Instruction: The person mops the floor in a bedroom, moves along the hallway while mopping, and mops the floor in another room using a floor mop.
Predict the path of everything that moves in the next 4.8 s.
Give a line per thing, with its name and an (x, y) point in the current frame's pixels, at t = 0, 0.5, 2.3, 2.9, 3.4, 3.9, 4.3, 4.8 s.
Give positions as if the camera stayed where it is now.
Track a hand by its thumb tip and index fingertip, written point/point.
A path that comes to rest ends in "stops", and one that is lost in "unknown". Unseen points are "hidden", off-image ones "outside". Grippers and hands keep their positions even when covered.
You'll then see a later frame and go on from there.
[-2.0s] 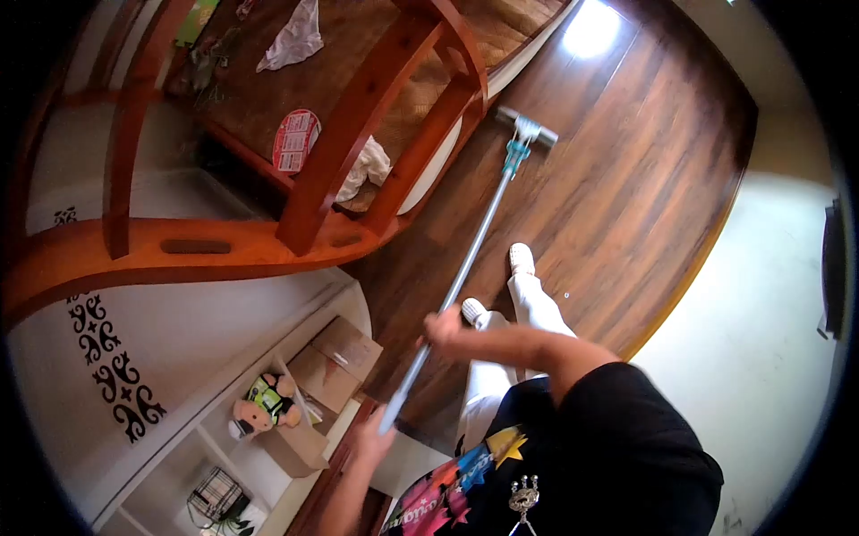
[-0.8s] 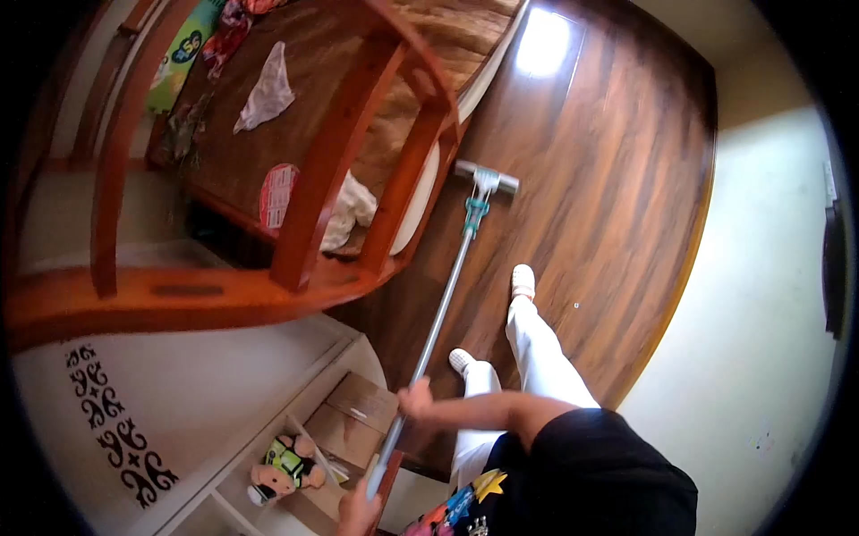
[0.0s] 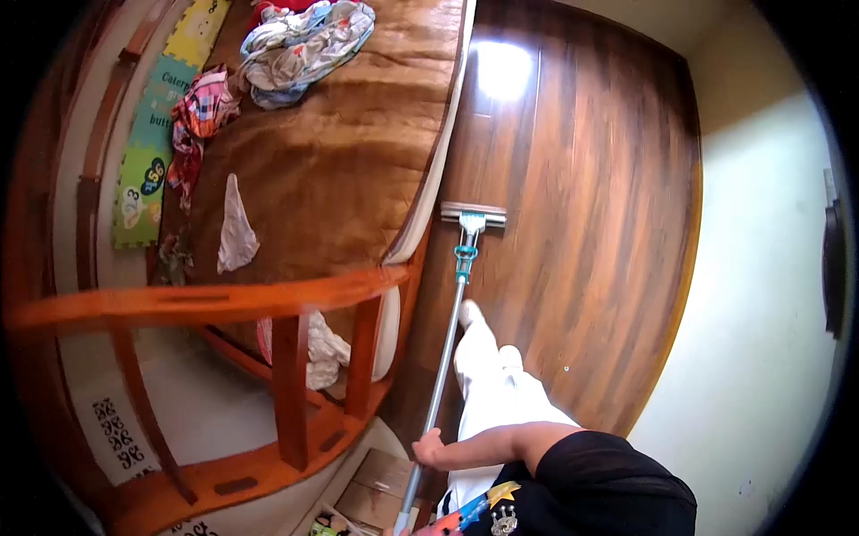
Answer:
sponge mop with silver pole and teal fitting: (448, 343) (465, 96) hidden outside (564, 139) (575, 154) (569, 15) (560, 128)
left hand: (398, 526)/(389, 528) (430, 230)/(410, 245) unknown
right hand: (419, 426)/(426, 426) (443, 157)/(445, 159) unknown

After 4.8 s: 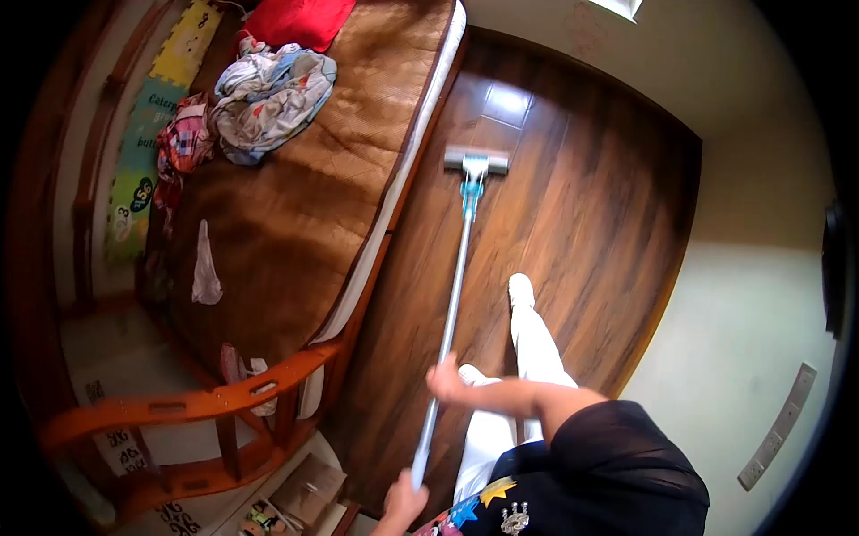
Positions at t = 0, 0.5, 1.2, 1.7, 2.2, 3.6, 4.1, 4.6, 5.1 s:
sponge mop with silver pole and teal fitting: (456, 289) (441, 351) (571, 148) (480, 411) (553, 309) (572, 385) (690, 210) (611, 371) (585, 415)
left hand: (421, 485)/(411, 477) outside/(355, 530) (557, 285)/(543, 277) outside (477, 506)/(466, 493) outside (672, 317)/(665, 308) (536, 520)/(527, 513) outside
right hand: (434, 366)/(446, 360) (393, 443)/(406, 438) (555, 180)/(562, 184) (440, 476)/(454, 470) (509, 393)/(522, 382) (534, 452)/(542, 443) (665, 229)/(671, 226) (575, 420)/(563, 432) (541, 481)/(550, 474)

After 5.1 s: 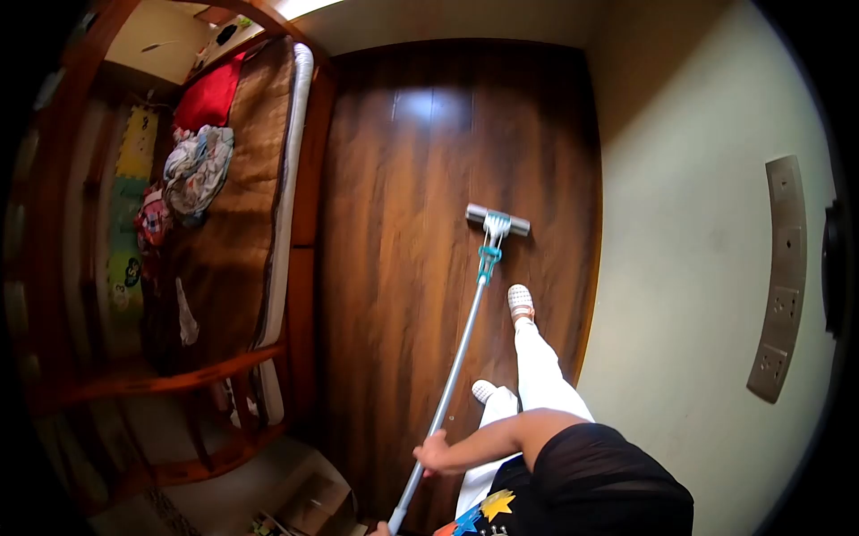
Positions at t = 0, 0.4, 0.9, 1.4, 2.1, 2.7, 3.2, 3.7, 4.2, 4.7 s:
sponge mop with silver pole and teal fitting: (462, 350) (525, 130) (537, 191) (500, 331) (566, 124) (524, 317) (531, 304) (538, 290) (456, 439) hidden
left hand: (399, 522)/(389, 512) (508, 255)/(496, 252) (511, 339)/(509, 360) (427, 507)/(421, 507) (576, 227)/(564, 236) (454, 474)/(443, 468) unknown
right hand: (424, 432)/(441, 425) (510, 172)/(520, 169) (522, 249)/(535, 235) (457, 430)/(474, 422) (563, 156)/(570, 152) (487, 373)/(505, 359) unknown

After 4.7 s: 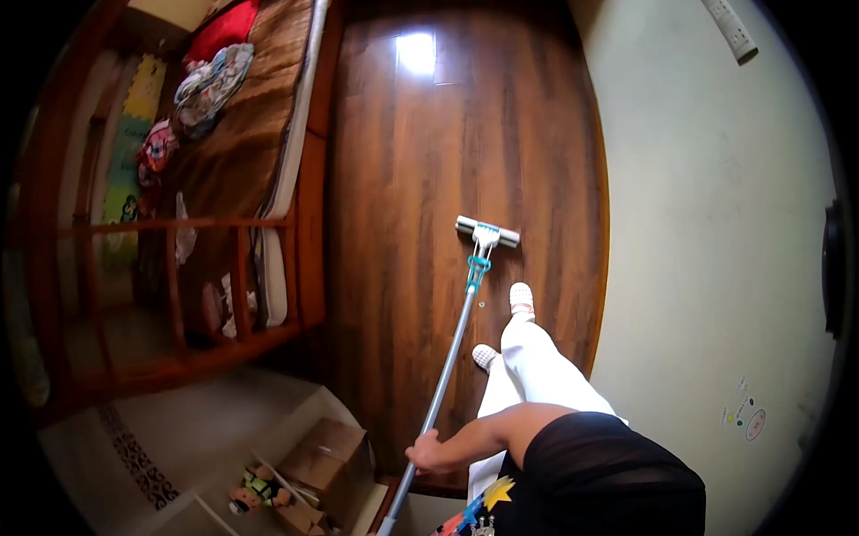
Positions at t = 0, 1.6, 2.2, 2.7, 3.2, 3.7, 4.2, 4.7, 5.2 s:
sponge mop with silver pole and teal fitting: hidden hidden (582, 243) (529, 395) (516, 392) (504, 390) (452, 453) (418, 430) (375, 397)

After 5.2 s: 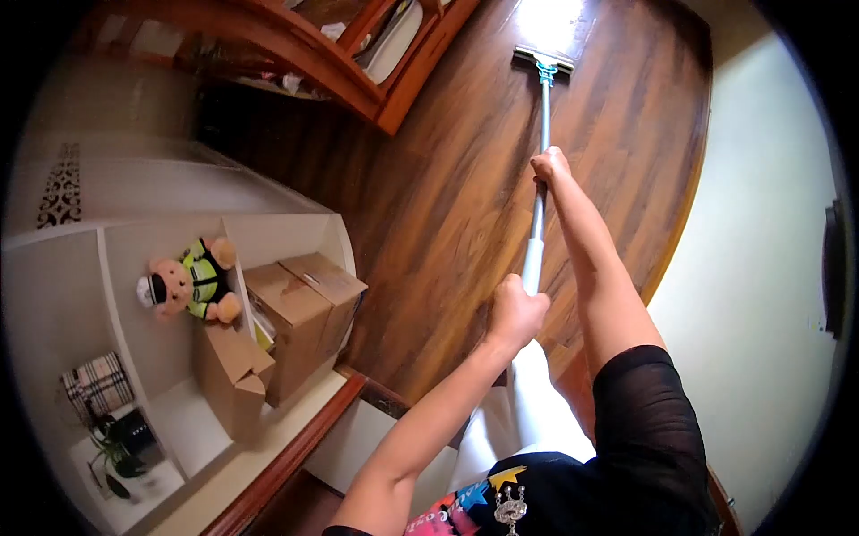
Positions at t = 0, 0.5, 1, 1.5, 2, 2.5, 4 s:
sponge mop with silver pole and teal fitting: (545, 134) (456, 367) (431, 392) (554, 156) (465, 297) hidden (377, 504)
left hand: (535, 304)/(522, 304) outside/(395, 534) outside (514, 324)/(501, 316) (417, 470)/(407, 463) unknown
right hand: (535, 164)/(539, 168) (412, 438)/(426, 436) (390, 452)/(409, 443) (534, 185)/(540, 191) (458, 343)/(470, 338) unknown

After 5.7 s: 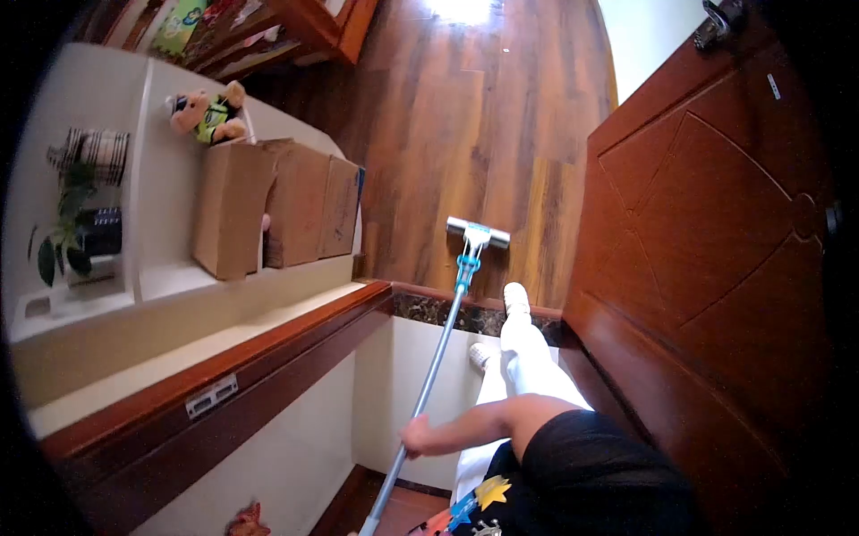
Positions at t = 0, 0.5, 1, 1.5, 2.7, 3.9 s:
sponge mop with silver pole and teal fitting: (440, 348) (548, 127) (506, 286) (442, 416) (466, 458) (404, 481)
left hand: outside (529, 264)/(516, 257) (427, 464)/(419, 455) outside outside outside
right hand: (401, 435)/(405, 439) (533, 151)/(543, 157) (475, 336)/(489, 331) (399, 469)/(409, 463) (453, 478)/(453, 474) (435, 474)/(434, 470)

